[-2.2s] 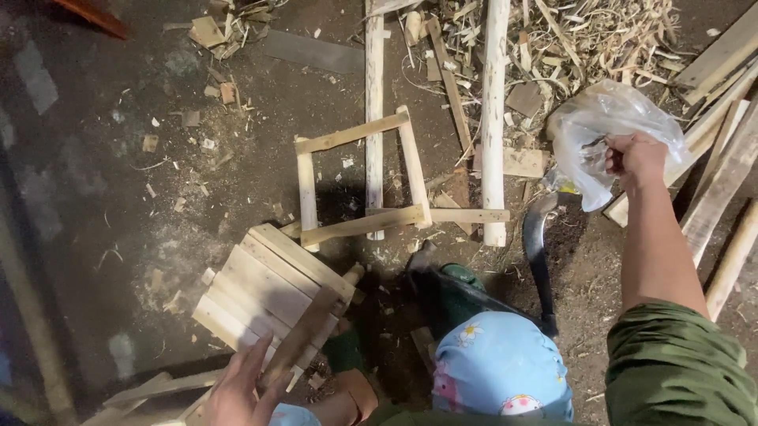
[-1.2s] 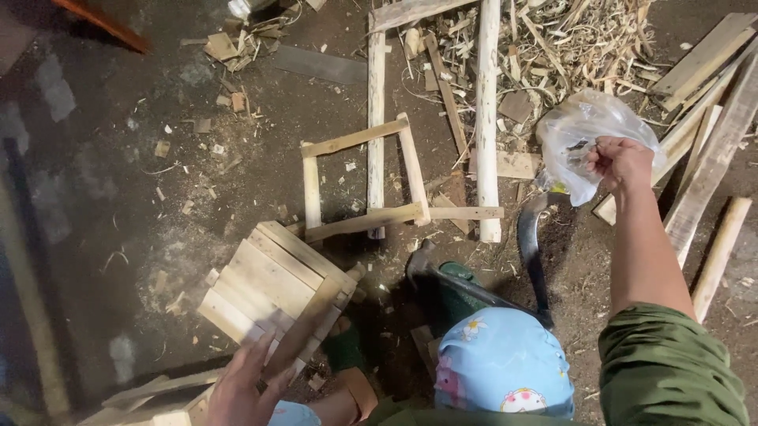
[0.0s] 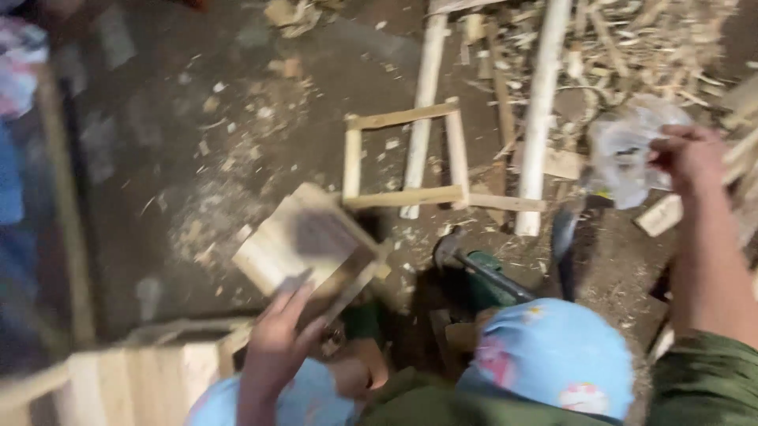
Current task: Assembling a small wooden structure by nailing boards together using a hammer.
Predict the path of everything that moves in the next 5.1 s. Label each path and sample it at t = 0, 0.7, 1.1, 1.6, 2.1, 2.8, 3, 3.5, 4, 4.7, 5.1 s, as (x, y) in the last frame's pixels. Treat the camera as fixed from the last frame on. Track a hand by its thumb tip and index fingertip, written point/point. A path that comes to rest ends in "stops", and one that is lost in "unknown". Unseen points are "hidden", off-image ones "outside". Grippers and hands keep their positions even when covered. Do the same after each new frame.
short flat wooden slat: (335, 290) (326, 274) (331, 266) (334, 263) stops
small metal nail: hidden hidden (405, 228) (392, 216) (385, 211) (377, 216) (376, 215) (375, 216) (372, 219) hidden hidden
left hand: (322, 325)/(309, 288) (367, 243)/(352, 223) (373, 236)/(357, 215) (378, 233)/(361, 213) (379, 235)/(364, 215) (381, 234)/(368, 216) (383, 234)/(369, 216) (380, 235)/(367, 216) (379, 234)/(373, 224) (370, 231)/(368, 228) (372, 228)/(370, 226)
right hand: (661, 140)/(664, 128) (459, 174)/(449, 168) (407, 217)/(400, 211) (399, 212)/(391, 205) (390, 212)/(387, 195) (383, 214)/(375, 195) (382, 213)/(374, 195) (380, 216)/(371, 197) (375, 207)/(367, 193) stops

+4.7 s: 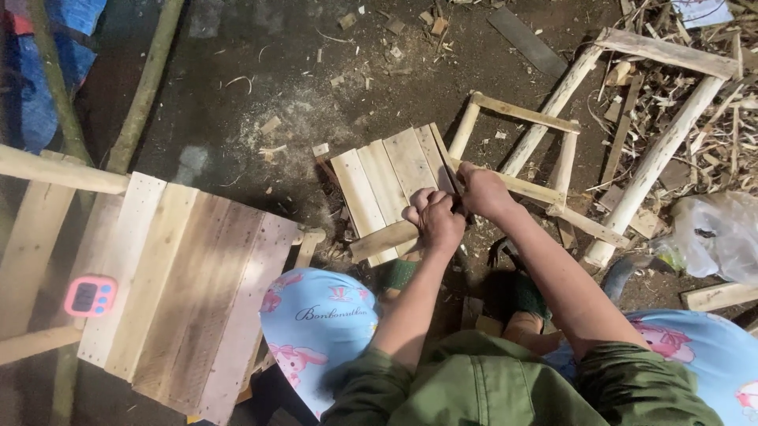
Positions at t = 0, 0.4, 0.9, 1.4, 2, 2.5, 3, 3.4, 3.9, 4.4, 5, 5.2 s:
claw hammer: (513, 257) (513, 257) (513, 257) (513, 257) (513, 257) (513, 257) (535, 280) (539, 261) (508, 221) (505, 217) (503, 219) (540, 216)
small metal nail: hidden hidden hidden hidden hidden (467, 219) (465, 219) (464, 212) (460, 209) stops
right hand: (467, 194)/(463, 184) (468, 194)/(465, 183) (467, 194)/(463, 183) (465, 193)/(463, 183) (468, 197)/(463, 183) (529, 220)/(531, 220) (532, 290)/(540, 279) (544, 273)/(543, 265) (509, 229)/(507, 220) (503, 226)/(502, 227) (504, 222)/(501, 227) (538, 218)/(530, 214)

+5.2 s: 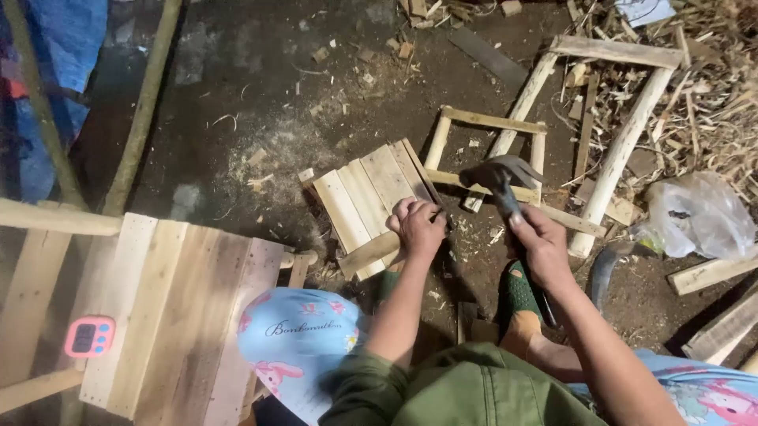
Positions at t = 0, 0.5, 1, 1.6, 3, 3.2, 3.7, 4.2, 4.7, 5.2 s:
claw hammer: (512, 213) (507, 226) (479, 221) (491, 221) (473, 221) (492, 215) (490, 210) (479, 220) (506, 219) (533, 294)
left hand: (442, 216)/(439, 209) (445, 221)/(435, 210) (445, 227)/(435, 212) stops
right hand: (511, 216)/(504, 213) (506, 228)/(501, 223) (483, 228)/(481, 232) (491, 227)/(489, 212) (478, 225)/(475, 227) (492, 216)/(486, 207) (488, 215)/(484, 205) (480, 223)/(477, 209) (501, 220)/(503, 214) (513, 284)/(521, 276)

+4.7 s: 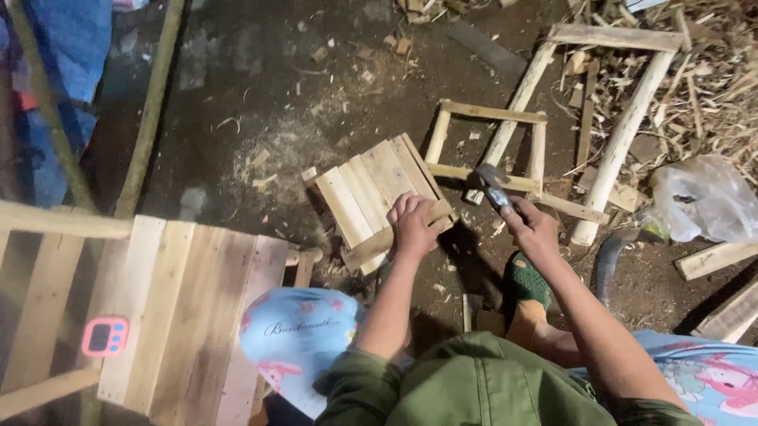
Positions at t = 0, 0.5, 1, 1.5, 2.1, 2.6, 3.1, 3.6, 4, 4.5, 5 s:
claw hammer: (506, 207) (538, 282) (529, 280) stops
short flat wooden slat: (396, 234) (396, 236) (391, 244) (407, 238) (409, 238) (415, 237) (412, 242) (406, 246) (391, 251) (390, 245) (392, 244)
small metal nail: hidden hidden hidden hidden hidden hidden (691, 216) (714, 205) (693, 220) (682, 225) (593, 222)
left hand: (446, 222)/(435, 202) (445, 221)/(434, 201) (438, 226)/(427, 209) (445, 225)/(433, 206) (445, 230)/(433, 210) (450, 227)/(439, 209) (449, 228)/(437, 211) (444, 231)/(433, 213) (441, 232)/(428, 218) (441, 228)/(428, 212) (448, 226)/(435, 208)
right hand: (501, 209)/(504, 203) (517, 273)/(526, 264) (694, 179)/(698, 181) (708, 225)/(697, 216) (668, 210)/(672, 218) (695, 211)/(695, 210) (705, 211)/(705, 209) (722, 205)/(723, 200) (703, 219)/(697, 212) (702, 224)/(680, 224) (611, 223)/(604, 221)

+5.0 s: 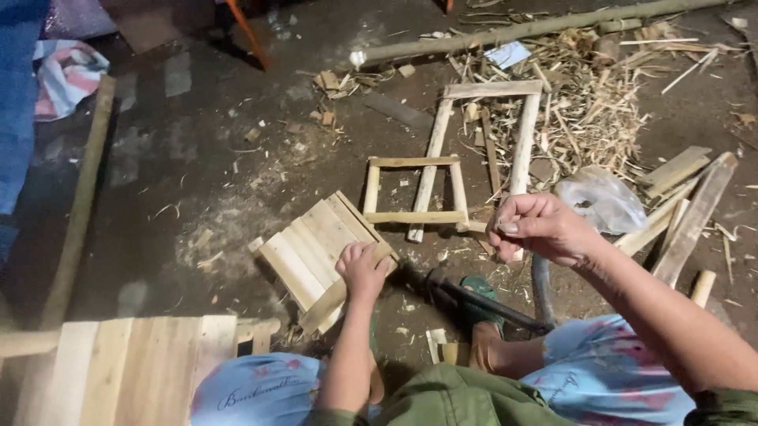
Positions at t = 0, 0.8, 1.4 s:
small metal nail: (495, 227) (441, 233) (404, 238)
right hand: (508, 225)/(503, 225) (444, 233)/(443, 228) (411, 240)/(405, 237)

